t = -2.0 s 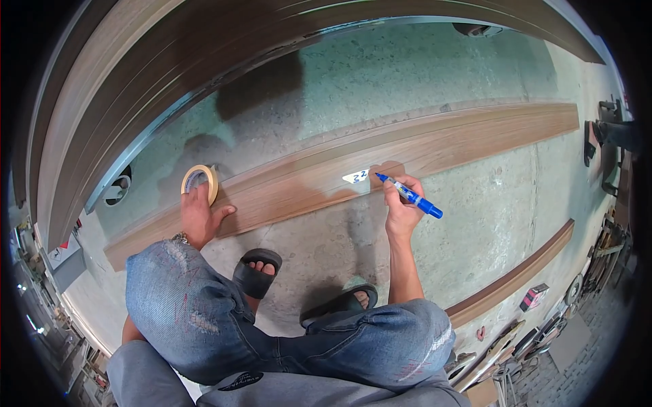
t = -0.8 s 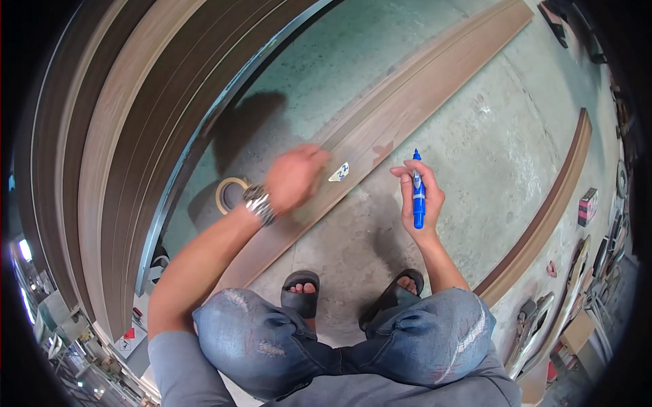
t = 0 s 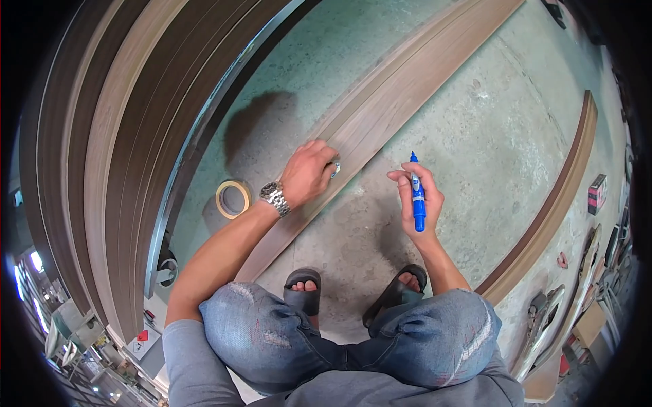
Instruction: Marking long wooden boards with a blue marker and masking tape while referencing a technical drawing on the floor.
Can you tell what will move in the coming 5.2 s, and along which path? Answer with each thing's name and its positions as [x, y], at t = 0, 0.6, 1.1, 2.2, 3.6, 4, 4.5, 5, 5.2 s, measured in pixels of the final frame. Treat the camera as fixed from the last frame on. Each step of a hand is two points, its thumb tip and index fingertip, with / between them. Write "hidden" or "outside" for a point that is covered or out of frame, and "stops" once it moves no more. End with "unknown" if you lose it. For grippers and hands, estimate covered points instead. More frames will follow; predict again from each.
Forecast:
blue marker: [417, 193] [424, 198] [405, 192] [380, 204] [327, 184] [332, 200] [335, 176] [358, 146] [352, 150]
roll of masking tape: [233, 198] [233, 198] [233, 198] [233, 198] [279, 197] [273, 196] [289, 203] [306, 198] [308, 199]
short strip of masking tape: hidden hidden hidden hidden hidden [304, 200] [315, 190] [330, 174] [331, 171]
left hand: [331, 167]/[335, 160] [298, 196]/[297, 199] [196, 187]/[194, 188] [185, 189]/[184, 185] [296, 219]/[286, 213] [291, 207]/[284, 199] [310, 204]/[295, 196] [329, 203]/[315, 196] [329, 201]/[316, 202]
right hand: [404, 178]/[405, 167] [410, 182]/[411, 171] [389, 178]/[390, 165] [361, 189]/[360, 177] [304, 191]/[306, 162] [314, 199]/[316, 183] [330, 183]/[328, 165] [342, 161]/[354, 138] [336, 167]/[351, 143]

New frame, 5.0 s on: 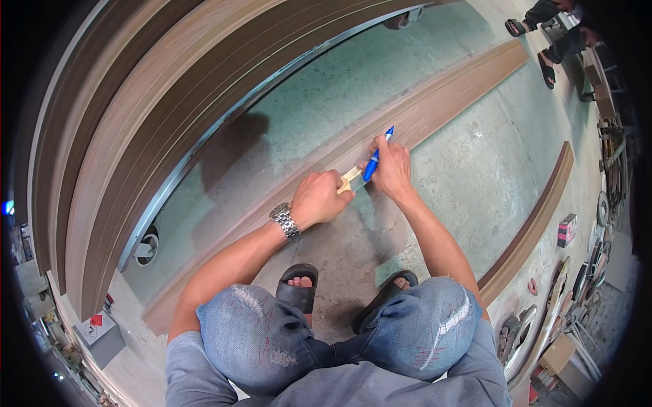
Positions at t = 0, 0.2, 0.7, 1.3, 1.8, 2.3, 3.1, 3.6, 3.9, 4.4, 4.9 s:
blue marker: [377, 156] [372, 158] [362, 166] [402, 152] [390, 174] [383, 183] [383, 183] [388, 179] [423, 191] [452, 221] [594, 209]
roll of masking tape: [334, 186] [336, 188] [336, 204] [238, 163] [218, 161] [218, 161] [218, 161] [218, 161] [221, 162] [206, 250] outside
left hand: [352, 195]/[337, 189] [352, 194]/[337, 195] [353, 230]/[339, 222] [257, 167]/[250, 169] [259, 184]/[245, 170] [261, 190]/[262, 186] [261, 190]/[262, 191] [261, 190]/[262, 191] [240, 178]/[233, 173] [226, 260]/[221, 259] outside
right hand: [360, 167]/[376, 148] [354, 170]/[373, 152] [346, 174]/[364, 159] [384, 153]/[402, 140] [366, 173]/[369, 168] [360, 180]/[365, 172] [361, 179]/[366, 173] [365, 178]/[368, 172] [398, 178]/[401, 169] [427, 214]/[423, 204] [574, 206]/[572, 187]

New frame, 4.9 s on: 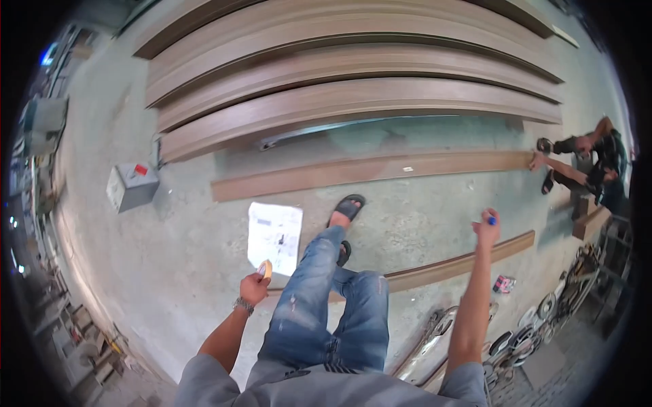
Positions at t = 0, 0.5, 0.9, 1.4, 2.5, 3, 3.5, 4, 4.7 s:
blue marker: [491, 220] [366, 328] [275, 354] [221, 330] [252, 295] [226, 290] [216, 308] [235, 289] [246, 285]
roll of masking tape: [265, 272] [187, 295] [174, 223] [200, 222] [215, 221] stops
long grooved wooden board: [433, 273] [433, 273] [433, 273] [433, 273] [312, 292] [311, 251] [299, 208] [295, 207] [347, 212]
small blue marker cap: hidden hidden hidden hidden hidden [253, 236] [253, 236] [253, 236] [280, 188]
left hand: [269, 279]/[266, 283] [186, 299]/[181, 299] [175, 229]/[171, 230] [195, 227]/[197, 225] [263, 284]/[261, 279] [252, 227]/[248, 222] [257, 189]/[252, 181] [267, 191]/[272, 186] [285, 179]/[287, 176]
right hand: [482, 212]/[486, 209] [359, 323]/[358, 324] [272, 347]/[272, 347] [222, 326]/[225, 331] [249, 287]/[261, 300] [223, 283]/[233, 289] [219, 305]/[220, 308] [237, 284]/[245, 285] [244, 280]/[245, 284]

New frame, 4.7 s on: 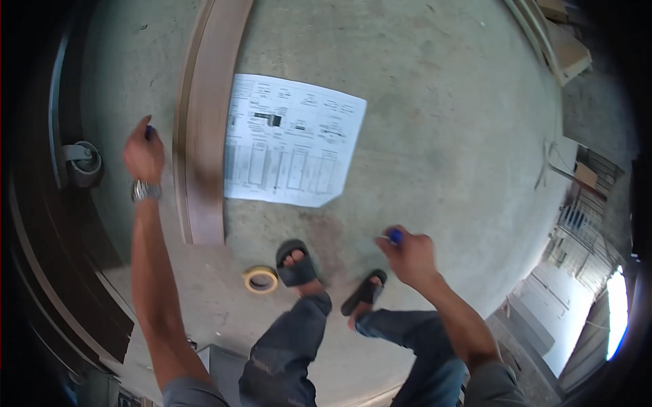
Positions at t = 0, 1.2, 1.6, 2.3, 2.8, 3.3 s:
blue marker: [394, 236] outside outside outside outside outside
small blue marker cap: [149, 132] outside hidden hidden hidden hidden
right hand: [381, 241]/[392, 238] outside outside outside outside outside/[165, 393]

